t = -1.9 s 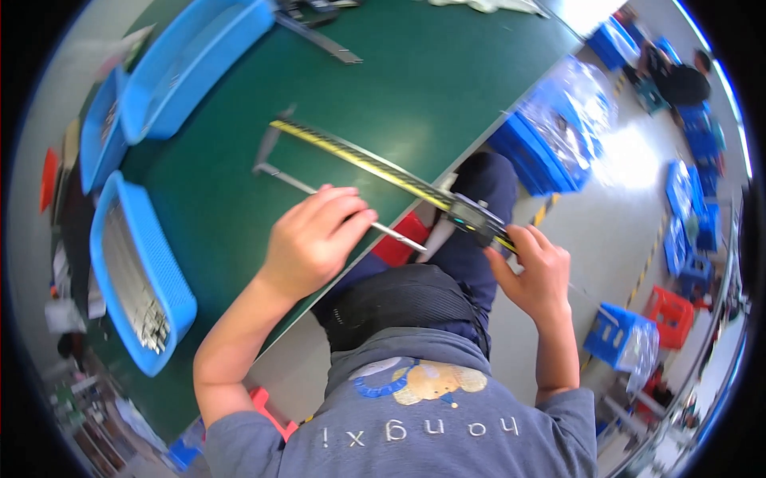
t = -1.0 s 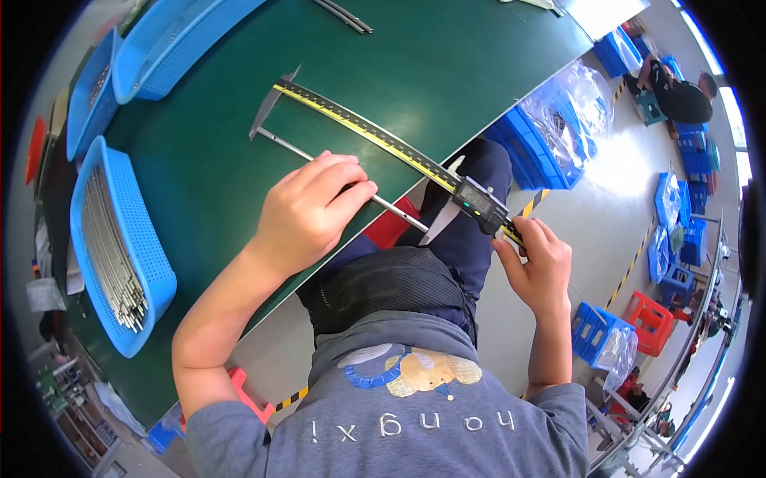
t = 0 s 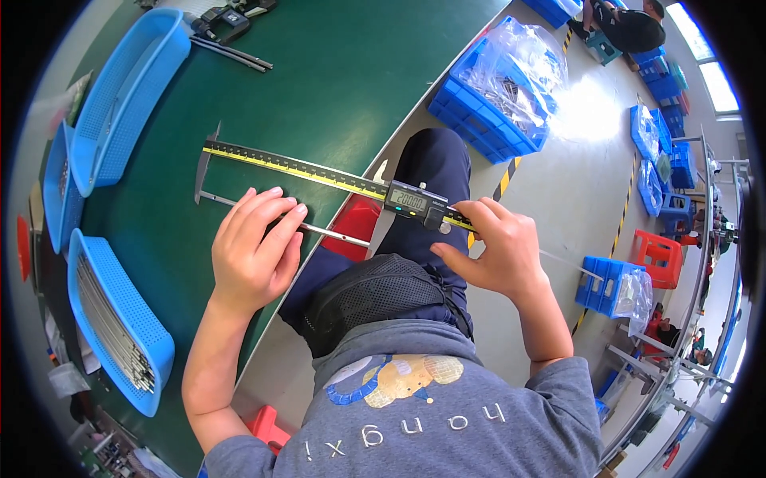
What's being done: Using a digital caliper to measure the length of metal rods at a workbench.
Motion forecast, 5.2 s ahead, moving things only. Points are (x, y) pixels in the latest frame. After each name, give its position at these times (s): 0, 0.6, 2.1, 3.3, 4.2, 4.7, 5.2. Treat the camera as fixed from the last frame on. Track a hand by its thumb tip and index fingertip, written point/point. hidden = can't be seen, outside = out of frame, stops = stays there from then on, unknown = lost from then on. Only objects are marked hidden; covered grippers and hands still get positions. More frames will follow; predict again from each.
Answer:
digital caliper: (337, 180) (345, 160) (332, 157) (339, 154) (335, 167) (333, 176) (335, 180)
thin metal rod: hidden hidden (96, 297) (295, 208) (287, 214) (284, 219) (283, 221)
left hand: (291, 231)/(302, 207) (334, 269)/(324, 256) (94, 284)/(92, 282) (310, 229)/(315, 213) (284, 221)/(298, 207) (273, 230)/(292, 207) (283, 227)/(293, 207)
right hand: (435, 247)/(458, 215) (461, 225)/(474, 208) (452, 214)/(462, 187) (461, 217)/(475, 197) (454, 229)/(469, 207) (440, 236)/(463, 214) (437, 241)/(459, 211)

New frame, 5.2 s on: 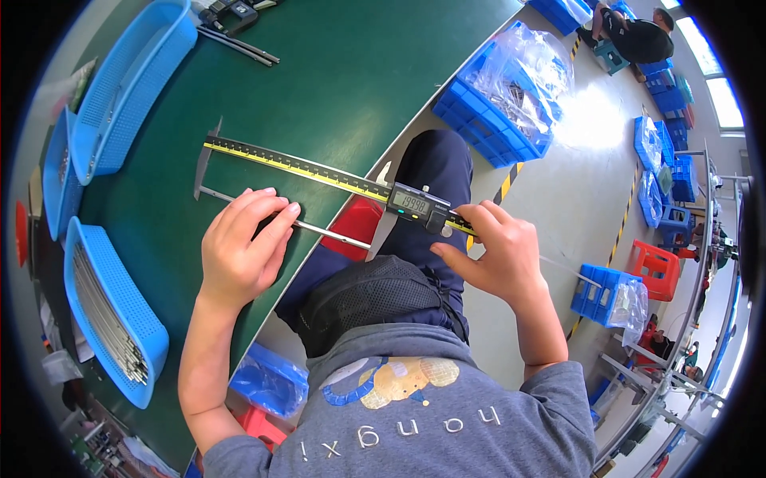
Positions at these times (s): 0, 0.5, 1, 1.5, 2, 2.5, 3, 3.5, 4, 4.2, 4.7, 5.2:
digital caliper: (337, 179) (340, 175) (349, 157) (350, 150) (347, 151) (347, 161) (342, 163) (346, 158) (347, 160) (341, 162) (340, 172) (337, 179)
thin metal rod: (284, 219) (288, 215) (222, 213) (102, 144) hidden hidden hidden hidden hidden hidden hidden hidden
thin metal rod: hidden hidden hidden hidden hidden (89, 277) (310, 238) (297, 214) (297, 215) (291, 213) (286, 219) (284, 220)
left hand: (284, 224)/(294, 205) (293, 225)/(303, 206) (222, 225)/(213, 217) (84, 163)/(86, 154) (106, 255)/(99, 253) (80, 258)/(76, 262) (338, 266)/(351, 249) (330, 238)/(335, 223) (333, 236)/(330, 226) (318, 239)/(327, 220) (307, 237)/(312, 221) (291, 236)/(312, 217)
right hand: (437, 246)/(460, 217) (440, 240)/(461, 216) (462, 230)/(473, 211) (459, 223)/(474, 204) (458, 219)/(472, 200) (455, 225)/(470, 204) (457, 228)/(472, 206) (459, 229)/(475, 207) (461, 233)/(476, 211) (459, 233)/(471, 211) (459, 239)/(465, 216) (445, 243)/(466, 225)

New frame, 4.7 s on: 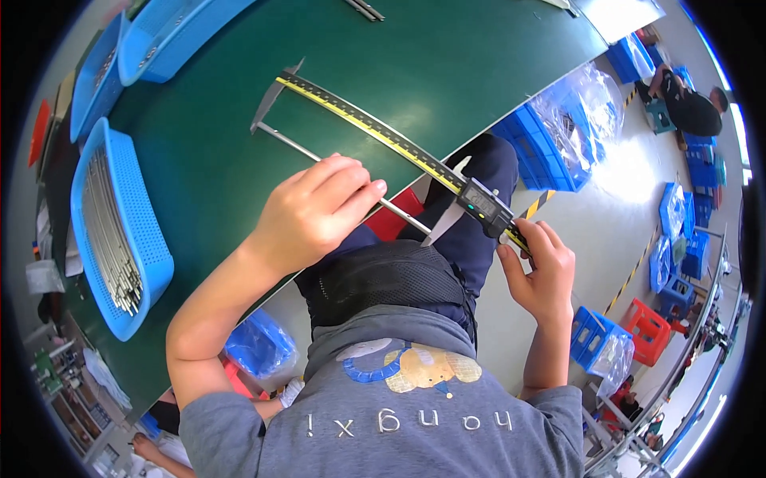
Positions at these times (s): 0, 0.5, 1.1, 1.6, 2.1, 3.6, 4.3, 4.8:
thin metal rod: (345, 177) (342, 178) (344, 180) (348, 195) (158, 47) hidden hidden hidden
thin metal rod: hidden hidden hidden hidden hidden (332, 191) (347, 179) (347, 175)
left hand: (361, 202)/(372, 187) (344, 196)/(374, 182) (348, 198)/(374, 180) (353, 224)/(358, 211) (144, 59)/(148, 46) (390, 235)/(397, 222) (399, 231)/(405, 220) (390, 221)/(398, 212)
right hand: (500, 246)/(513, 225) (488, 246)/(510, 235) (479, 256)/(507, 228) (499, 244)/(518, 231) (498, 235)/(516, 226) stops

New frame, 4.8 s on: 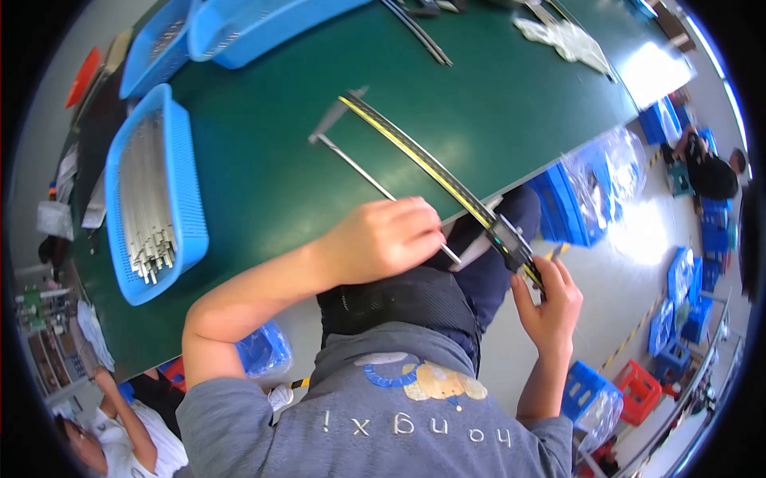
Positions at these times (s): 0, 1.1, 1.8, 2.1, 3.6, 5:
digital caliper: (439, 174) (433, 189) (435, 189) (437, 186) (434, 192) (441, 166)
thin metal rod: (391, 197) (378, 201) (378, 200) (380, 198) (378, 204) (243, 22)
left hand: (422, 246)/(432, 239) (404, 236)/(427, 226) (408, 235)/(427, 226) (410, 233)/(429, 224) (402, 239)/(430, 224) (174, 81)/(173, 72)
right hand: (514, 277)/(532, 261) (494, 282)/(520, 268) (493, 282)/(520, 267) (493, 280)/(520, 265) (496, 287)/(522, 271) (517, 271)/(534, 264)

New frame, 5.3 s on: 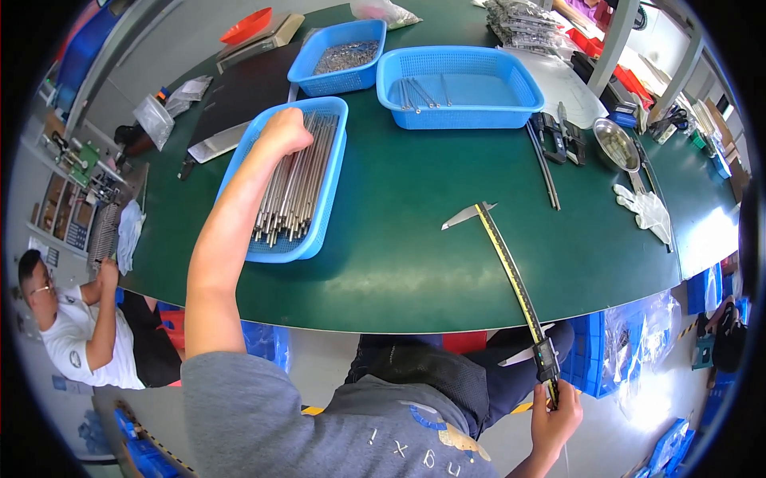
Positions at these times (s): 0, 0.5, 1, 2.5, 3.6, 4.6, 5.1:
digital caliper: (517, 284) (516, 287) (517, 291) (509, 299) stops
left hand: (308, 139)/(295, 138) (384, 122)/(398, 107) (471, 344)/(497, 340) (469, 313)/(491, 315) (463, 318)/(490, 312) (481, 320)/(487, 314) (475, 311)/(484, 304)
right hand: (540, 387)/(554, 387) (539, 386)/(557, 372) (538, 390)/(557, 381) (526, 390)/(543, 392) (516, 392)/(542, 390) (533, 397)/(551, 387) (527, 393)/(548, 388)

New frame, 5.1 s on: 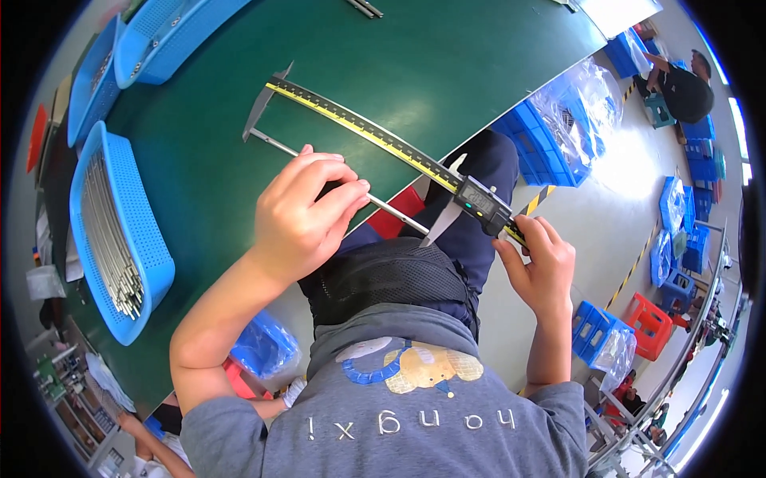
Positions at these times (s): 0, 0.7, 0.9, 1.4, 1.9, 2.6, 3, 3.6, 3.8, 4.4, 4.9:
digital caliper: (397, 148) (390, 158) (390, 157) (391, 154) (401, 143) (398, 130) (402, 138) (404, 139) (403, 138) (403, 141) (393, 148)
thin metal rod: (340, 180) (332, 188) (333, 185) (338, 184) (126, 20) hidden hidden hidden hidden hidden hidden
thin metal rod: hidden hidden hidden hidden hidden hidden (73, 135) (347, 186) (348, 182) (350, 183) (338, 183)
left hand: (361, 197)/(362, 185) (340, 217)/(357, 181) (335, 217)/(358, 178) (390, 239)/(399, 226) (138, 39)/(144, 19) (110, 162)/(102, 166) (87, 138)/(84, 123) (399, 246)/(406, 234) (398, 242)/(406, 229) (396, 238)/(407, 222) (382, 229)/(391, 213)
right hand: (493, 241)/(514, 224) (470, 257)/(501, 223) (473, 254)/(500, 221) (486, 244)/(505, 223) (494, 231)/(510, 215) (499, 222)/(516, 207) (496, 228)/(516, 214) (499, 232)/(517, 215) (498, 232)/(518, 215) (500, 237)/(519, 219) (493, 242)/(511, 223)

